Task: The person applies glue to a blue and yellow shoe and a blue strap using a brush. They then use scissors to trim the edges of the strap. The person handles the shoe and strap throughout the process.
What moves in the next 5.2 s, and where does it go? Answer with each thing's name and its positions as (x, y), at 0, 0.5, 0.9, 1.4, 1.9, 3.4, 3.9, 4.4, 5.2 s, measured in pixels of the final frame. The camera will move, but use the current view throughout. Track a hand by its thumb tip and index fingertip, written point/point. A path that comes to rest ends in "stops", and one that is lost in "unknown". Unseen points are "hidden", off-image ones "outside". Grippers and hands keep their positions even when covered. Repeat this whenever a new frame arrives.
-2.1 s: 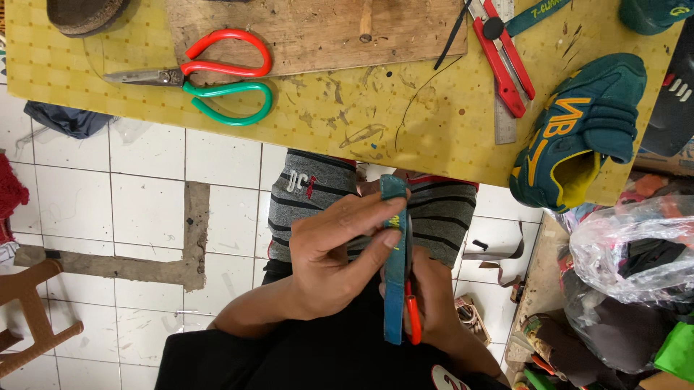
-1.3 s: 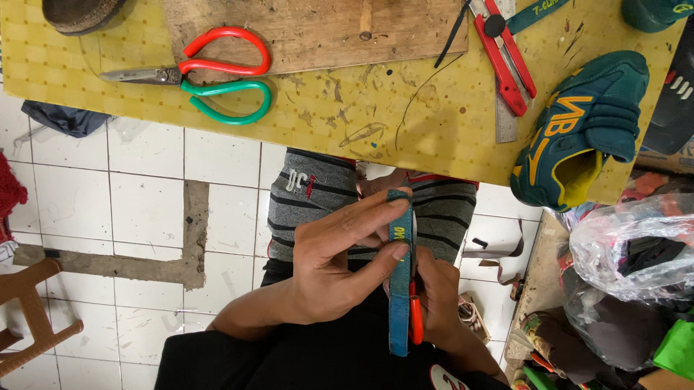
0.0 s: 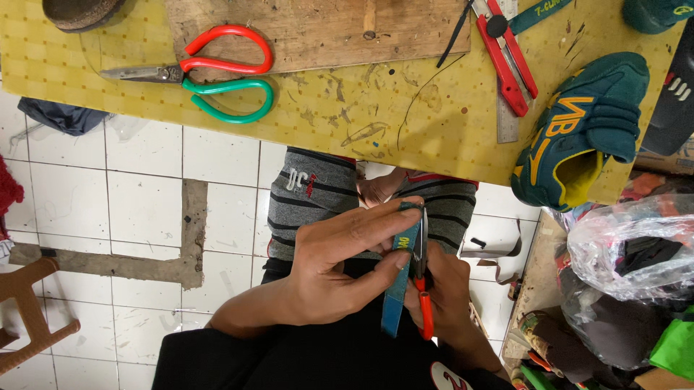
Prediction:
large scissors with red and green handles: (421, 276) (429, 274) (446, 254) (518, 242) (557, 238) (410, 290) (404, 285) (409, 298) (415, 305)
blue strap with yellow lettering and black backing: (399, 269) (401, 251) (390, 223) (401, 218) (437, 237) (367, 187) (376, 222) (385, 224) (382, 218)
left hand: (405, 257)/(412, 223) (403, 258)/(412, 222) (390, 234)/(349, 149) (358, 199)/(333, 136) (374, 243)/(381, 192) (385, 244)/(369, 175) (378, 251)/(382, 210) (390, 250)/(394, 222) (382, 238)/(380, 205)
right hand: (406, 278)/(404, 264) (406, 283)/(409, 269) (404, 285)/(422, 249) (450, 252)/(488, 239) (489, 240)/(528, 225) (385, 308)/(378, 290) (389, 303)/(387, 290) (382, 301)/(388, 298) (382, 303)/(378, 275)

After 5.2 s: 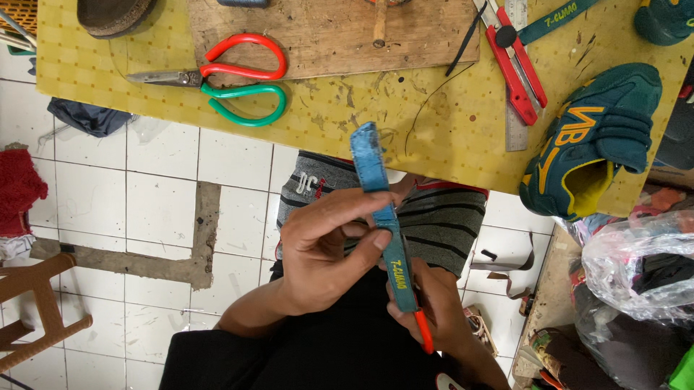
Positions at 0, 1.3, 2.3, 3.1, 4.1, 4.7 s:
large scissors with red and green handles: (419, 309) (419, 297) (417, 292) stops
blue strap with yellow lettering and black backing: (386, 219) (398, 238) (398, 246) (400, 247) (399, 252) (401, 254)
left hand: (386, 238)/(385, 205) (400, 255)/(402, 216) (401, 248)/(399, 212) (402, 250)/(400, 213) (395, 242)/(398, 214) (398, 243)/(403, 217)
right hand: (385, 306)/(382, 278) (387, 306)/(398, 289) stops

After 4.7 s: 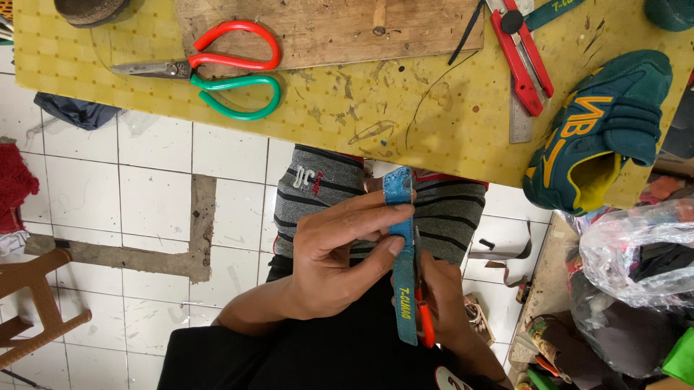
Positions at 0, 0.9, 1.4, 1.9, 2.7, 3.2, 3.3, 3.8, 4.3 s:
large scissors with red and green handles: (420, 286) (420, 285) (419, 285) (421, 286) (469, 245) (649, 241) outside outside outside
blue strap with yellow lettering and black backing: (403, 253) (402, 254) (402, 255) (406, 264) (410, 229) (617, 294) (688, 290) (581, 176) (581, 176)
left hand: (400, 243)/(405, 217) (400, 245)/(406, 219) (400, 244)/(405, 222) (406, 248)/(404, 221) (405, 236)/(374, 193) (452, 199)/(467, 179) (462, 184)/(468, 170) (475, 152)/(473, 132) (489, 167)/(486, 130)
right hand: (387, 297)/(398, 285) (391, 293)/(397, 286) (385, 299)/(403, 289) (386, 300)/(394, 273) (432, 276)/(438, 244) (558, 227)/(608, 212) (598, 209)/(655, 185) (664, 115)/outside outside

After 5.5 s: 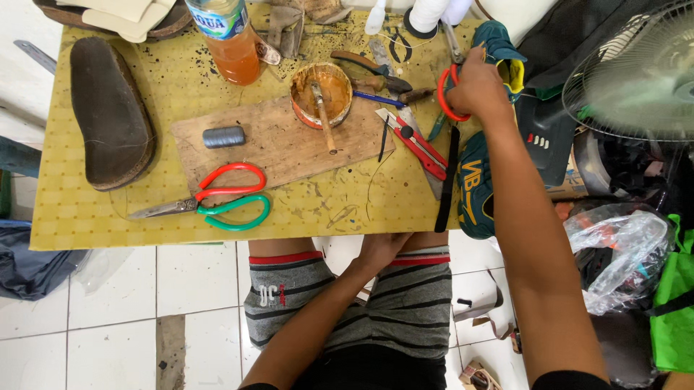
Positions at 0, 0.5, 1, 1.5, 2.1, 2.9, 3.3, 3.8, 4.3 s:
large scissors with red and green handles: (455, 63) (540, 107) (420, 180) (404, 136) (400, 144) (392, 146) (378, 166) stops
blue strap with yellow lettering and black backing: (440, 121) (467, 120) (355, 166) (273, 105) (329, 104) (328, 116) (342, 130) stops
left hand: (417, 235)/(405, 209) (419, 327)/(415, 316) (362, 190)/(339, 134) (290, 114)/(268, 94) (336, 113)/(281, 83) (327, 106)/(332, 107) (342, 118)/(344, 124) (346, 122)/(346, 127) (344, 125)/(349, 127)
right hand: (456, 97)/(480, 54) (464, 144)/(520, 106) (360, 207)/(404, 171) (337, 172)/(380, 132) (347, 172)/(385, 124) (369, 180)/(385, 127) (339, 195)/(377, 137) (344, 191)/(387, 157) (346, 193)/(379, 142)

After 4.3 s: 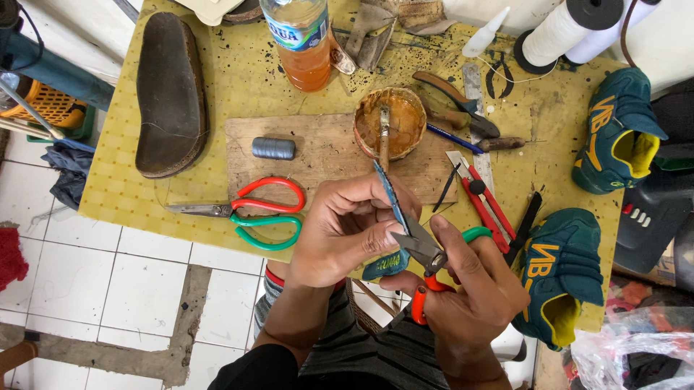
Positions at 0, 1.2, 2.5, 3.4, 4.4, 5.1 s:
large scissors with red and green handles: (434, 261) (433, 255) (432, 254) (433, 249) (484, 232) (490, 244)
blue strap with yellow lettering and black backing: (399, 222) (401, 221) (409, 229) (413, 238) (403, 188) (402, 151)
left hand: (401, 240)/(407, 225) (404, 231)/(404, 219) (412, 233)/(406, 223) (416, 225)/(407, 218) (405, 197)/(384, 162) (416, 204)/(403, 180)
right hand: (384, 275)/(440, 230) (381, 282)/(437, 220) (387, 293)/(430, 220) (419, 303)/(405, 227) (421, 254)/(451, 227) (423, 249)/(458, 229)

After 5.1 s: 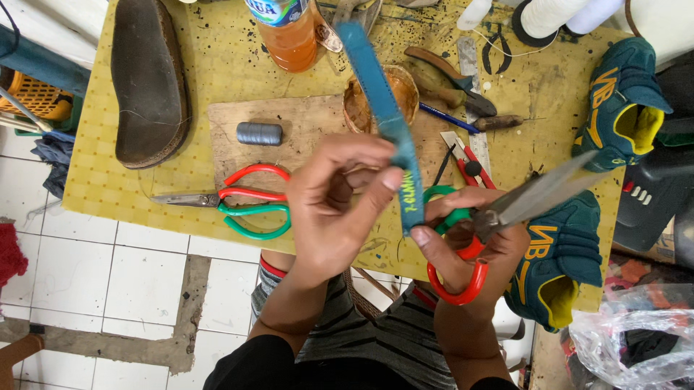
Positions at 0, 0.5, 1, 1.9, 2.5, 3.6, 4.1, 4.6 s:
large scissors with red and green handles: (485, 224) (479, 219) (482, 223) (474, 207) (486, 207) (485, 182) (508, 222) (463, 227)
blue strap with yellow lettering and black backing: (390, 128) (396, 111) (387, 149) (400, 171) (403, 171) (418, 177) (384, 136) (394, 147)
left hand: (405, 184)/(390, 158) (411, 190)/(409, 153) (389, 166)/(394, 153) (395, 167)/(393, 171) (389, 167)/(417, 141) (396, 180)/(438, 144) (407, 183)/(354, 100) (409, 197)/(417, 166)
right hand: (415, 232)/(451, 209) (419, 230)/(444, 208) (424, 227)/(470, 180) (412, 232)/(445, 211) (421, 239)/(453, 205) (451, 233)/(455, 200) (451, 237)/(482, 211) (441, 268)/(436, 208)

